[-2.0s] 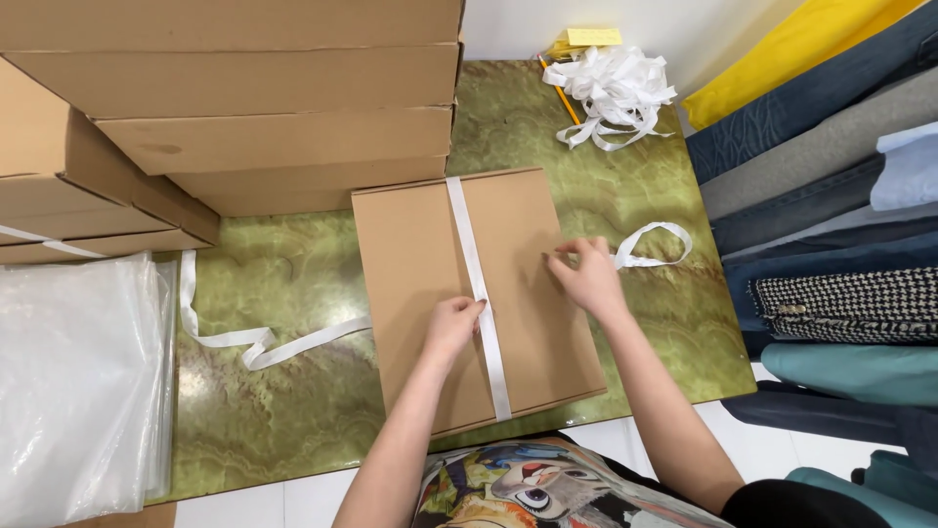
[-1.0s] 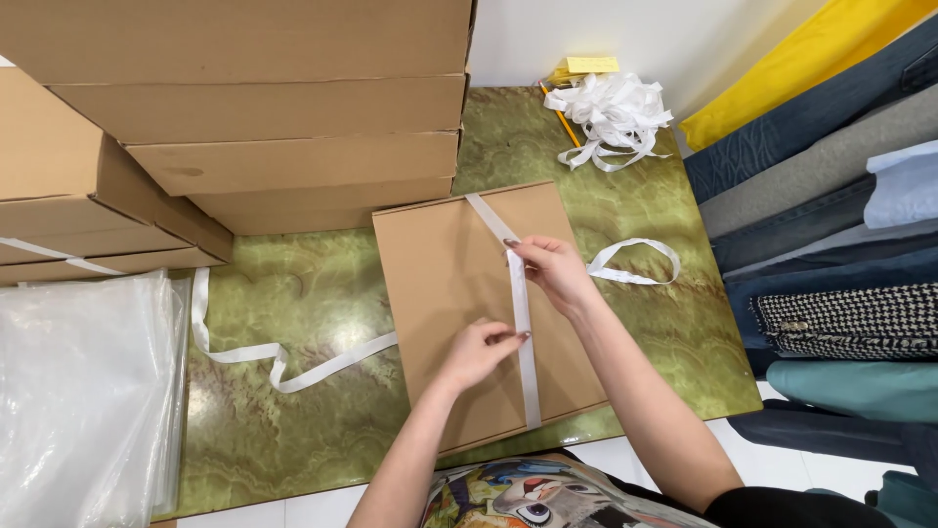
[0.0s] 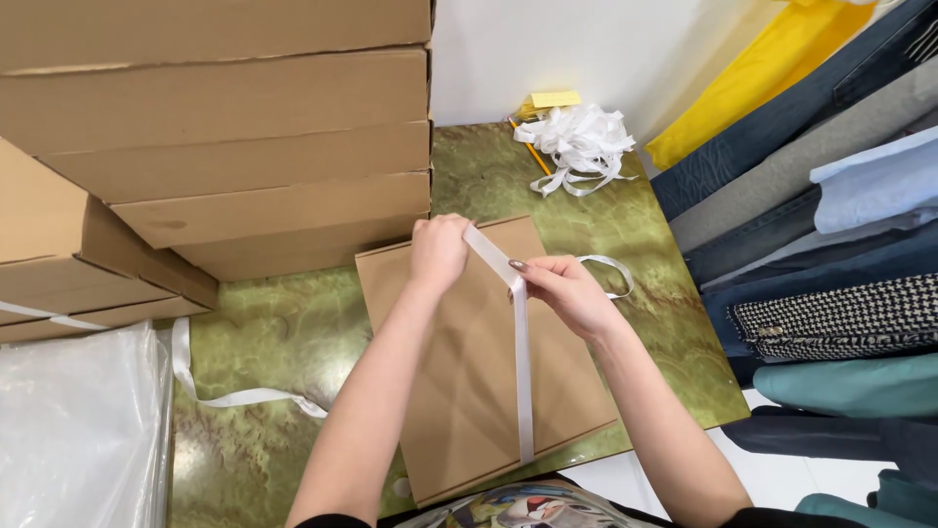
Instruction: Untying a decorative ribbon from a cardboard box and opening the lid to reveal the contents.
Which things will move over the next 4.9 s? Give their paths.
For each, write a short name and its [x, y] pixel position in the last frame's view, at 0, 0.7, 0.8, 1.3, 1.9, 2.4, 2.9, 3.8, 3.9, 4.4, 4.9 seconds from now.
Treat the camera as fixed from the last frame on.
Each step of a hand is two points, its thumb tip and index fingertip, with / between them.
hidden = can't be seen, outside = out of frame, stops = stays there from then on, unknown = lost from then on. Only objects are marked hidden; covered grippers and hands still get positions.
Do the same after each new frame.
long white ribbon: [517, 286] [505, 263] [497, 261] [487, 256] [464, 297] [477, 250] [477, 248] [492, 268] [488, 272] [484, 354] [482, 346]
left hand: [469, 225]/[471, 240] [503, 206]/[515, 212] [496, 213]/[509, 202] [480, 241]/[484, 226] [507, 180]/[521, 192] [465, 238]/[470, 191] [460, 186]/[475, 196] [463, 266]/[451, 215] [455, 285]/[444, 246] [460, 375]/[449, 383] [474, 388]/[472, 379]
right hand: [513, 268]/[514, 289] [489, 232]/[490, 223] [495, 224]/[492, 226] [488, 206]/[476, 213] [482, 244]/[487, 226] [501, 173]/[493, 193] [498, 222]/[487, 169] [488, 175]/[478, 160] [498, 201]/[498, 156] [497, 389]/[510, 387] [489, 372]/[490, 377]

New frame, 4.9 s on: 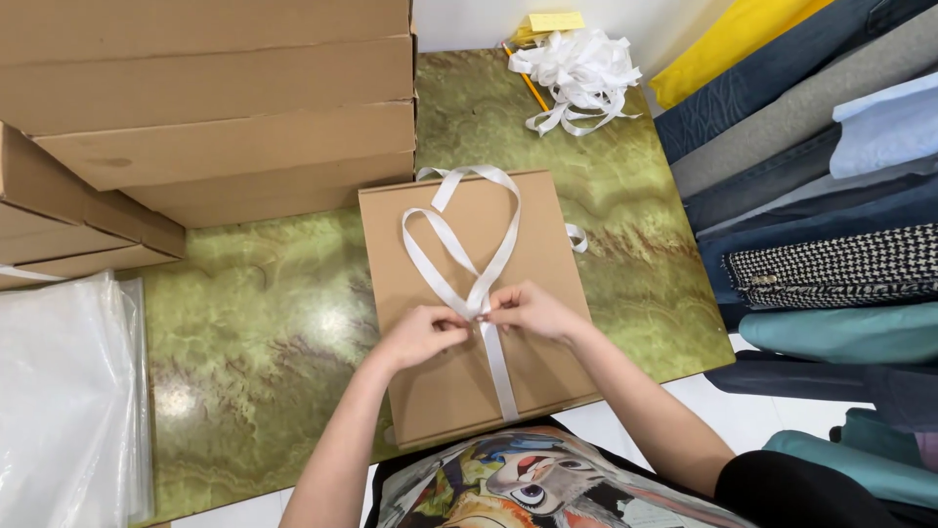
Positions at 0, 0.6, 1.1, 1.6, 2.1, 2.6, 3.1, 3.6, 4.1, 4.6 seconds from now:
long white ribbon: [478, 293] [484, 269] [516, 269] [547, 270] [538, 242] [566, 228] [542, 228] [532, 187] [499, 260] [484, 279]
left hand: [471, 337]/[468, 327] [523, 357]/[520, 363] [541, 293]/[521, 319] [571, 339]/[562, 296] [572, 257]/[581, 291] [550, 228]/[567, 203] [624, 321]/[623, 312] [452, 213]/[450, 234] [412, 227]/[403, 239] [489, 291]/[491, 289]
right hand: [485, 320]/[486, 325] [495, 294]/[502, 301] [547, 341]/[546, 337] [569, 289]/[584, 319] [587, 240]/[557, 240] [583, 247]/[576, 265] [618, 130]/[589, 159] [716, 116]/[689, 129] [511, 261]/[510, 271] [445, 368]/[439, 371]

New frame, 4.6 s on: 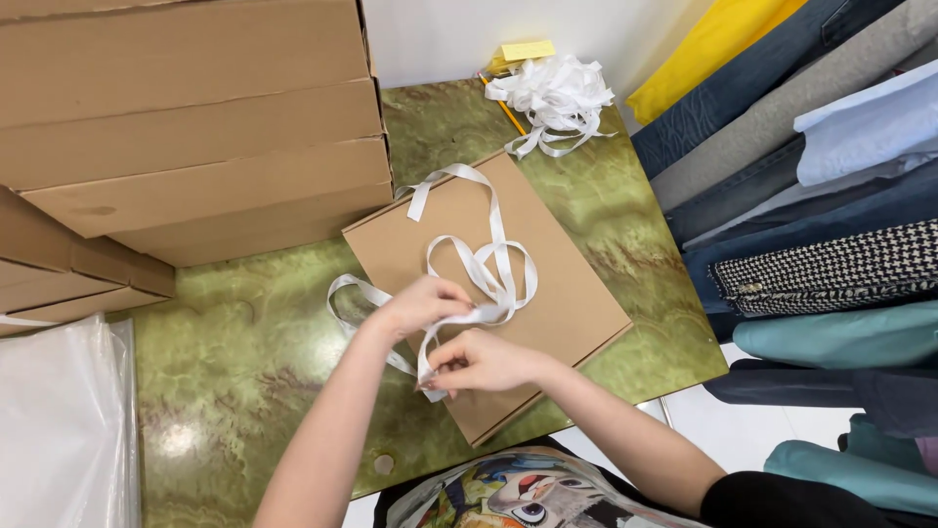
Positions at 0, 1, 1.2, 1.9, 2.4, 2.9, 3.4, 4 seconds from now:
long white ribbon: [466, 301] [420, 291] [420, 289] [411, 240] [454, 220] [428, 192] [376, 181] [337, 206]
left hand: [473, 311]/[476, 309] [333, 313]/[310, 252] [429, 307]/[427, 271] [343, 310]/[316, 257] [508, 273]/[498, 298] [332, 249]/[312, 281] [215, 200]/[217, 230] [327, 118]/[340, 123]
right hand: [430, 390]/[423, 394] [434, 305]/[446, 319] [423, 306]/[432, 318] [464, 214]/[474, 226] [433, 223]/[444, 231] [662, 48]/[666, 85] [610, 142]/[609, 157] [459, 243]/[459, 144]

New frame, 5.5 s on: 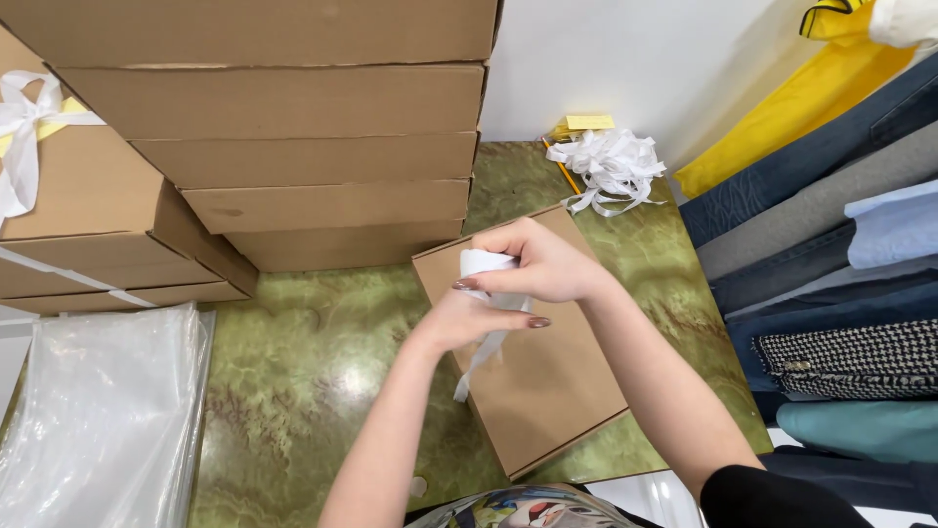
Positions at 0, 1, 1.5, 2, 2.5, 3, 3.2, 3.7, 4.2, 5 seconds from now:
long white ribbon: [487, 279] [461, 256] [457, 294] [463, 295] [487, 298] [501, 321] [503, 327] [505, 306] [575, 279] [648, 142]
left hand: [538, 327]/[536, 273] [445, 237]/[440, 240] [440, 237]/[424, 217] [449, 231]/[457, 222] [502, 289]/[498, 260] [518, 359]/[500, 306] [491, 360]/[491, 310] [491, 313]/[479, 310] [562, 270]/[559, 262] [537, 270]/[511, 235]
right hand: [462, 284]/[487, 293] [517, 271]/[513, 280] [507, 301]/[494, 271] [486, 302]/[455, 302] [486, 319]/[485, 327] [510, 297]/[489, 310] [507, 298]/[488, 309] [545, 282]/[521, 284] [564, 274]/[551, 275] [647, 151]/[646, 138]

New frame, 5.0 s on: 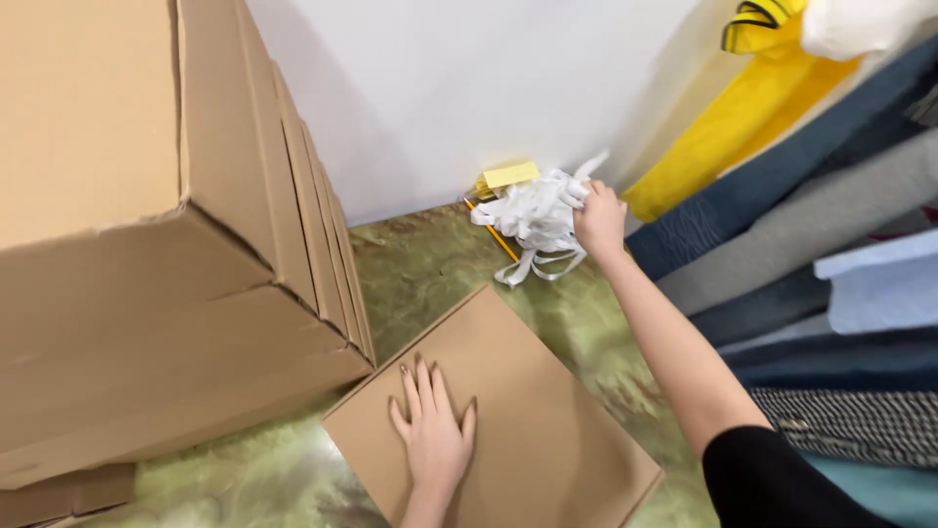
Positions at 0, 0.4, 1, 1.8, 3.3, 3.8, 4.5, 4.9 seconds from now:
flat brown cardboard box: [491, 433] [491, 433] [491, 433] [494, 442] [490, 451] [496, 496] [474, 505] [479, 501]
long white ribbon: [583, 185] [568, 195] stops
left hand: [474, 402]/[434, 366] [463, 397]/[434, 362] [463, 399]/[434, 365] [369, 428]/[329, 412] outside outside outside outside
right hand: [581, 208]/[578, 192] [531, 222]/[522, 186] [522, 234]/[528, 183] [629, 410]/[661, 394] outside outside outside outside

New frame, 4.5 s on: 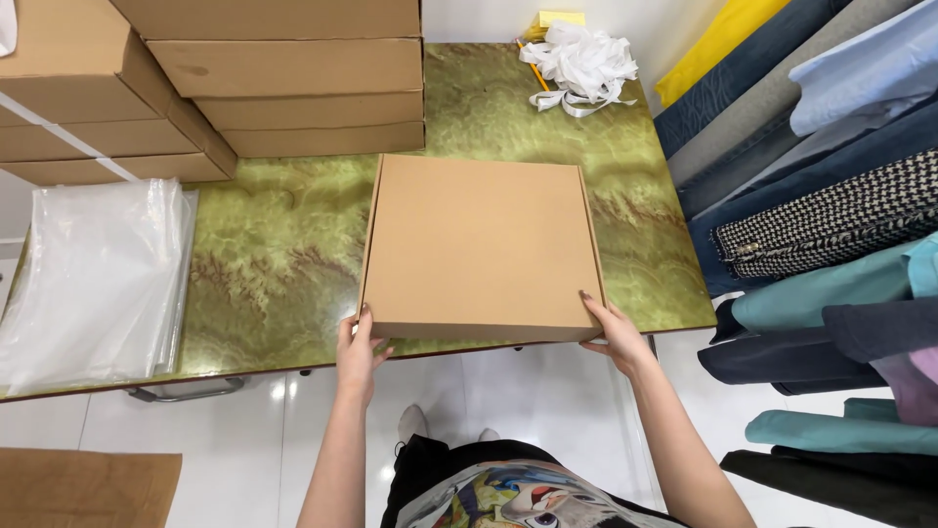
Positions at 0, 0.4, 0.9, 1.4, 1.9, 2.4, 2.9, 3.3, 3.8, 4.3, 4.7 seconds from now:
flat brown cardboard box: [482, 245] [486, 240] [488, 229] [463, 250] [427, 250] [421, 258] [414, 274] [409, 274] [406, 275] [469, 236] [425, 249]
left hand: [366, 303]/[368, 315] [368, 292]/[371, 314] [363, 264]/[347, 292] [347, 278]/[329, 299] [375, 289]/[348, 301] [424, 339]/[423, 381] [365, 340]/[382, 365] [337, 335]/[363, 367] [317, 323]/[337, 349] [333, 237]/[321, 262] [412, 290]/[362, 318]
right hand: [581, 291]/[592, 294] [599, 274]/[605, 292] [612, 251]/[611, 270] [555, 317]/[559, 320] [513, 323]/[528, 317] [538, 241]/[550, 233] [530, 308]/[551, 331] [525, 295]/[519, 310] [513, 306]/[503, 316] [554, 309]/[537, 328] [468, 345]/[457, 358]

